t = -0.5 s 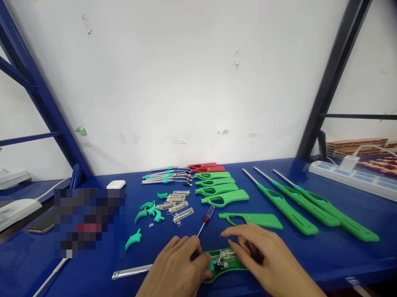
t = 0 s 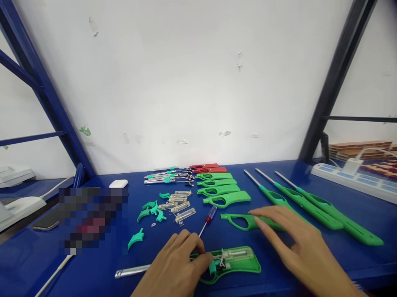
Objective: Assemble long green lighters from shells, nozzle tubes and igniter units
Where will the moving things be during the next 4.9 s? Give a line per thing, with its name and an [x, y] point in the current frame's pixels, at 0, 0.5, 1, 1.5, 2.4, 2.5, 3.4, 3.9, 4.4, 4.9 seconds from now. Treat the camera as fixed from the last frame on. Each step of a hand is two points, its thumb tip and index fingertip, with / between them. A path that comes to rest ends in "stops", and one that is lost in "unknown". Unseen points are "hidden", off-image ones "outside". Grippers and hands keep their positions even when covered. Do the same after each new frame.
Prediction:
green lighter body with metal nozzle tube: [223, 263] [223, 264] [216, 278] [216, 279] [219, 278] [221, 278] [235, 268] [237, 268] [236, 279] [220, 286]
green lighter shell half: [253, 221] [254, 219] [221, 262] [222, 261] [223, 261] [225, 261] [242, 260] [245, 261] [246, 270] [229, 281]
left hand: [188, 261]/[211, 264] [180, 245]/[194, 248] [174, 256]/[190, 252] [180, 262]/[187, 277] [175, 268]/[188, 271] [178, 268]/[190, 268] [180, 248]/[207, 237] [182, 252]/[212, 240] [200, 270]/[205, 240] unknown
right hand: [258, 223]/[250, 215] [268, 230]/[258, 216] [229, 270]/[224, 253] [231, 271]/[225, 254] [231, 268]/[224, 260] [231, 271]/[222, 255] [237, 273]/[222, 239] [237, 275]/[220, 239] [242, 296]/[228, 253] outside/[207, 260]

